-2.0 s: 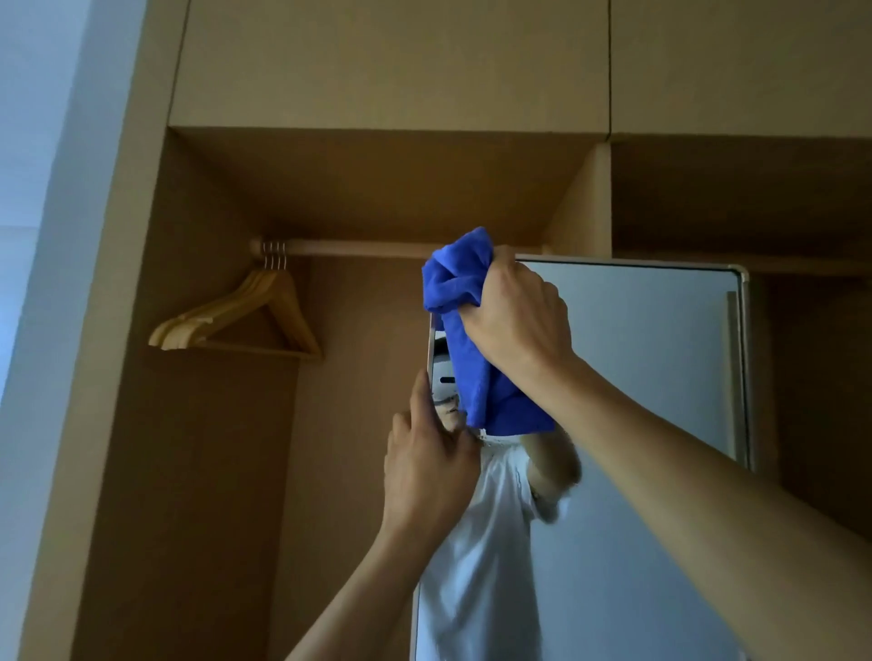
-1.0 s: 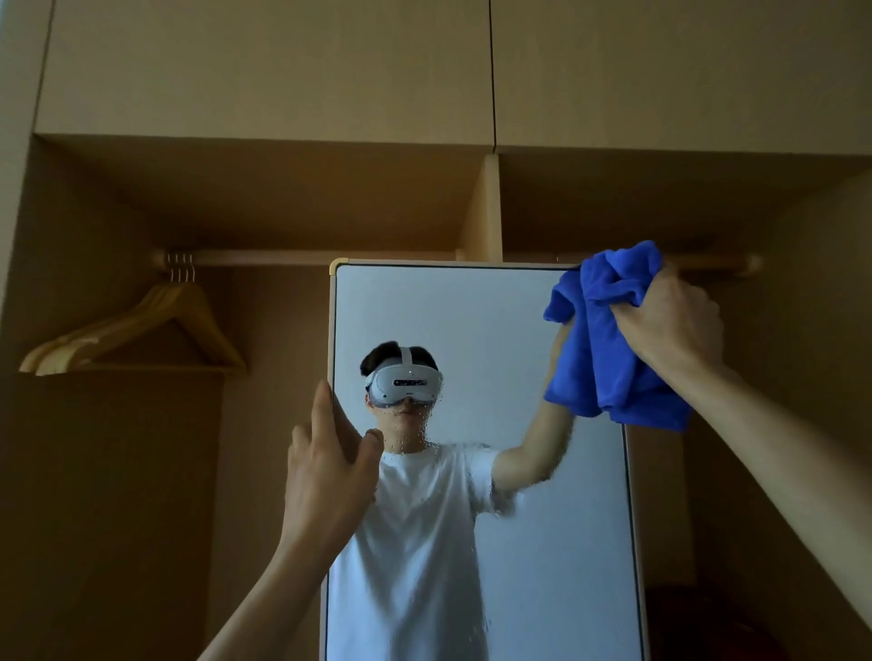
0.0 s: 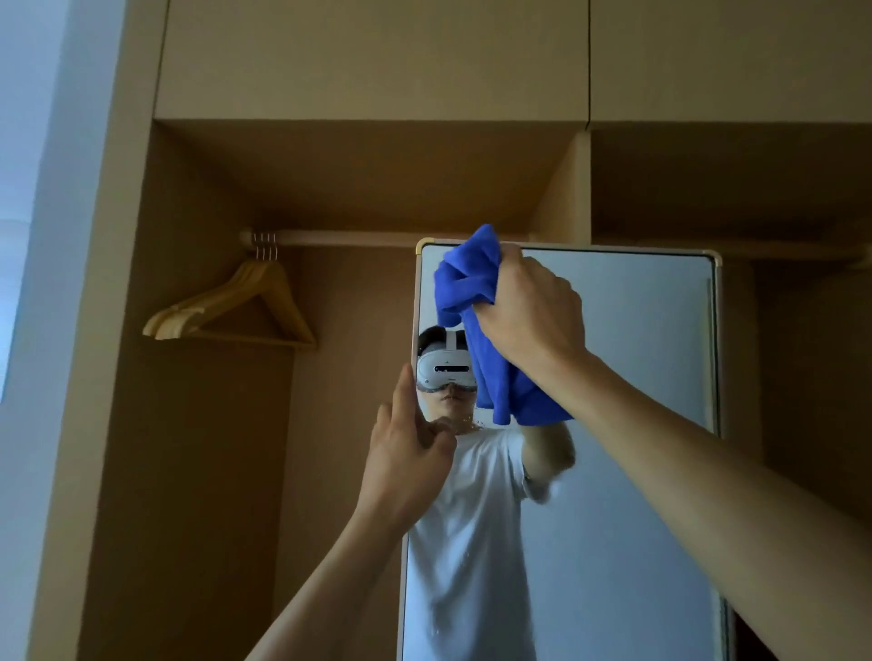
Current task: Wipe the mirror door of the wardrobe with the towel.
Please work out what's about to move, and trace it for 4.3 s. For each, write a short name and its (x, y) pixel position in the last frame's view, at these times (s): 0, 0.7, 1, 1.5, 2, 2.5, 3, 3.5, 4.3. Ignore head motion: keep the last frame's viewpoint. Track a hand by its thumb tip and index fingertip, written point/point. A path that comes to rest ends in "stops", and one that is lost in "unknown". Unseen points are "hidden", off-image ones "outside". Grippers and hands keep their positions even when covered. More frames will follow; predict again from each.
blue towel: (484, 327) (448, 358) (448, 413) (464, 397) (503, 367) (523, 433) (567, 350) (592, 447) (633, 375)
left hand: (449, 422)/(406, 356) (430, 435)/(418, 384) (432, 450)/(428, 422) (429, 474)/(428, 426) (439, 479)/(420, 433) (445, 481)/(414, 433) (465, 498)/(405, 438) (455, 507)/(402, 443) (468, 499)/(401, 452)
right hand: (475, 291)/(495, 262) (459, 349)/(431, 323) (460, 409)/(435, 381) (465, 398)/(457, 358) (508, 369)/(490, 342) (537, 423)/(519, 416) (582, 348)/(558, 321) (610, 430)/(582, 428) (638, 377)/(613, 351)

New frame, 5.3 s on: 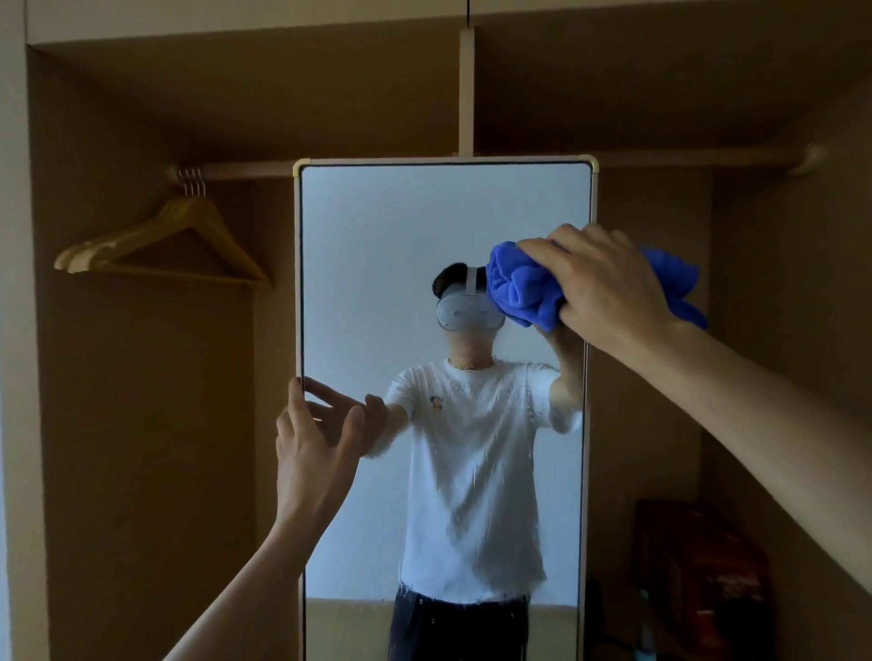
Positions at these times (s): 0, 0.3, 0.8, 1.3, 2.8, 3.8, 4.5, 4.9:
blue towel: (548, 288) (551, 350) (580, 340) (560, 335) (403, 323) (560, 329) (496, 329) (415, 331)
left hand: (355, 407)/(293, 374) (355, 406)/(295, 375) (347, 409)/(292, 374) (345, 418)/(292, 378) (337, 428)/(293, 380) (342, 434)/(290, 385) (346, 442)/(288, 388) (345, 446)/(287, 392)
right hand: (556, 288)/(533, 255) (566, 350)/(541, 327) (585, 303)/(589, 292) (575, 297)/(588, 285) (410, 289)/(423, 259) (578, 295)/(574, 268) (509, 298)/(520, 274) (422, 307)/(436, 272)

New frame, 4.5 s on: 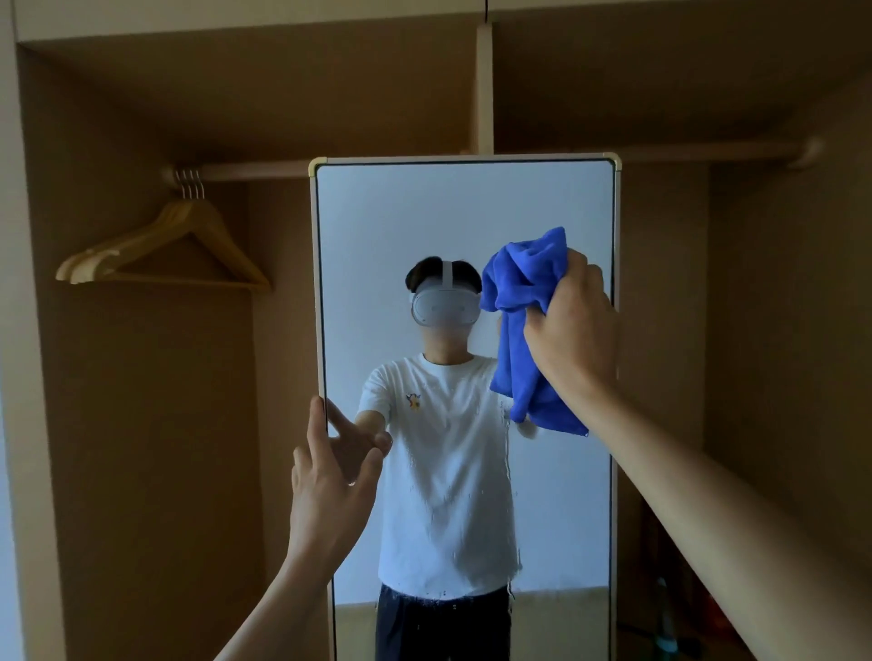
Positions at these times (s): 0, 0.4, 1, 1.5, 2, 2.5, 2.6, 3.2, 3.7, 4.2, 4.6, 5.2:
blue towel: (526, 330) (445, 335) (350, 367) (349, 383) (354, 448) (363, 504) (363, 503) (388, 401) (414, 491) (439, 388) (452, 433) (473, 444)
left hand: (375, 449)/(314, 397) (375, 453)/(313, 401) (370, 465)/(320, 403) (354, 469)/(340, 432) (351, 505)/(338, 448) (305, 479)/(335, 457) (300, 468)/(335, 460) (314, 469)/(335, 457) (330, 476)/(343, 468) (338, 484)/(346, 473) (340, 482)/(343, 467) (351, 485)/(328, 464)
right hand: (538, 299)/(548, 275) (452, 311)/(463, 275) (362, 355)/(363, 326) (362, 366)/(348, 361) (373, 440)/(352, 419) (374, 497)/(352, 471) (373, 501)/(349, 474) (400, 396)/(383, 372) (419, 485)/(402, 469) (451, 385)/(438, 367) (466, 417)/(452, 413) (478, 433)/(463, 421)

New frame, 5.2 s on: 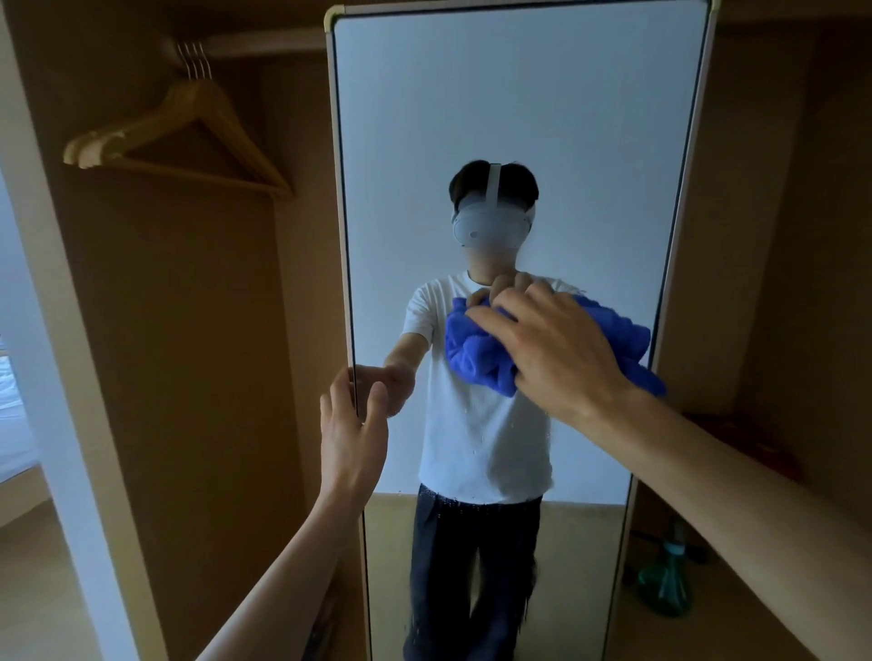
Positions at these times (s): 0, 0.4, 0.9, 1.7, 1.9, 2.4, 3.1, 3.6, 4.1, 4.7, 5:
blue towel: (501, 349) (537, 309) (550, 397) (603, 369) (607, 414) (650, 325) (638, 387) (610, 380) (529, 373) (392, 370) (360, 372)
left hand: (374, 385)/(352, 366) (384, 391)/(347, 367) (380, 391)/(346, 369) (386, 400)/(343, 372) (386, 402)/(343, 372) (388, 406)/(345, 374) (387, 408)/(346, 377) (388, 393)/(349, 366) (382, 399)/(351, 366) (341, 388)/(354, 367) (341, 393)/(368, 400)
right hand: (507, 337)/(491, 325) (555, 300)/(535, 288) (544, 385)/(534, 376) (609, 363)/(587, 343) (606, 398)/(585, 386) (654, 324)/(654, 301) (638, 353)/(657, 335) (624, 361)/(651, 324) (537, 348)/(544, 310) (406, 367)/(420, 324) (355, 362)/(387, 314)

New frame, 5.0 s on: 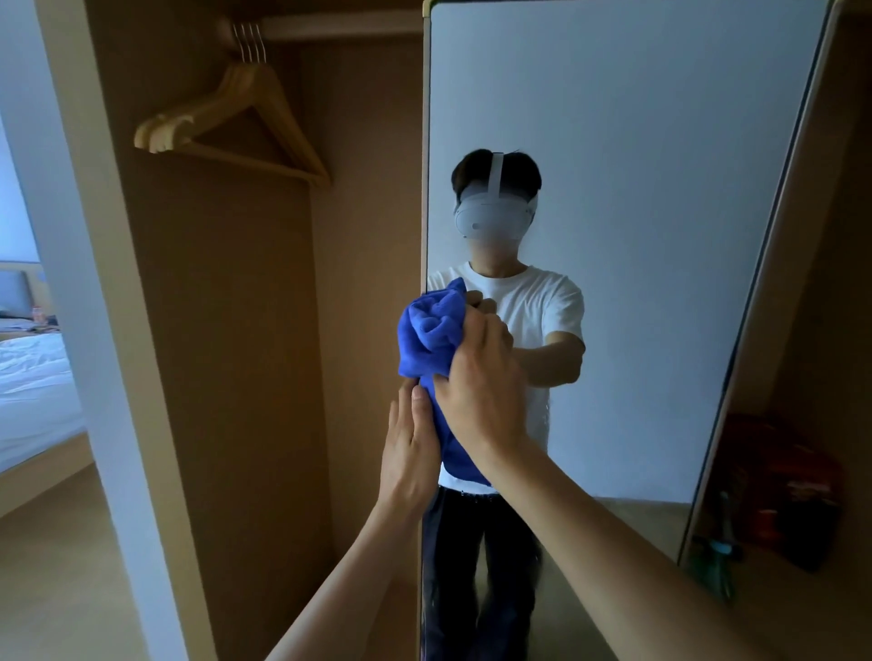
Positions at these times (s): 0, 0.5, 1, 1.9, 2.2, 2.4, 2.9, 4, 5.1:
blue towel: (435, 368) (496, 371) (641, 374) (669, 388) (593, 388) (533, 384) (476, 384) (491, 471) (535, 489)
left hand: (415, 388)/(441, 396) (432, 393)/(416, 360) (434, 398)/(415, 364) (457, 421)/(416, 370) (449, 421)/(416, 370) (439, 421)/(424, 373) (419, 419)/(420, 385) (404, 411)/(432, 407) (416, 430)/(433, 412)
right hand: (430, 357)/(462, 309) (508, 352)/(517, 309) (646, 337)/(653, 318) (677, 372)/(710, 327) (603, 370)/(616, 332) (548, 382)/(558, 342) (494, 379)/(479, 347) (466, 480)/(442, 448) (510, 490)/(483, 462)

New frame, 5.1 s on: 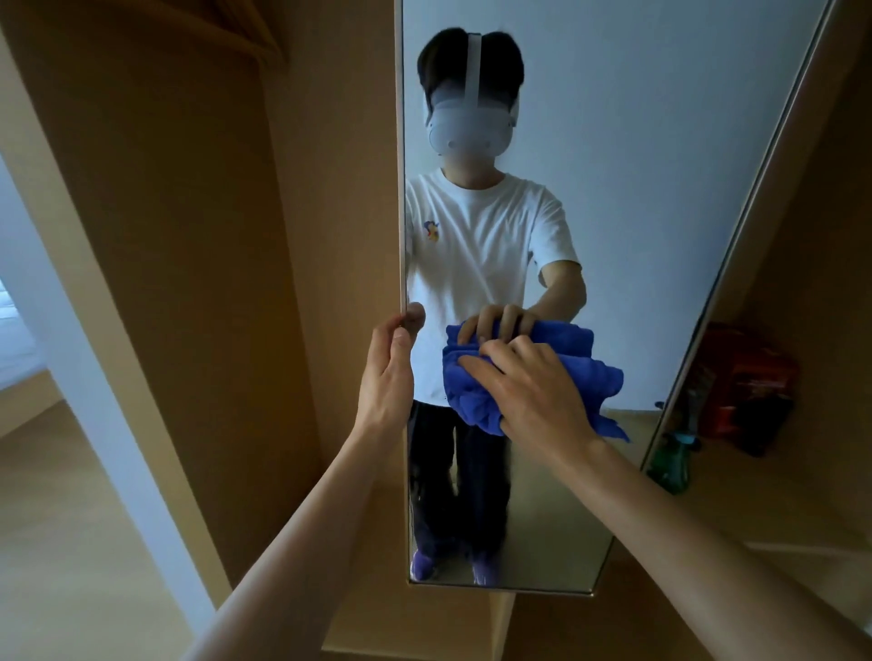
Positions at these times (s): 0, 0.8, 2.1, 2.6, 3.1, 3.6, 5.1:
blue towel: (520, 387) (555, 332) (609, 381) (645, 328) (659, 357) (673, 330) (666, 364)
left hand: (398, 333)/(416, 316) (415, 362)/(409, 348) (439, 391)/(394, 358) (446, 395)/(397, 359) (443, 397)/(395, 361) stops
right hand: (495, 389)/(468, 364) (527, 326)/(514, 315) (572, 380)/(555, 360) (623, 326)/(602, 297) (637, 362)/(607, 335) (659, 330)/(636, 302) (678, 364)/(698, 327)

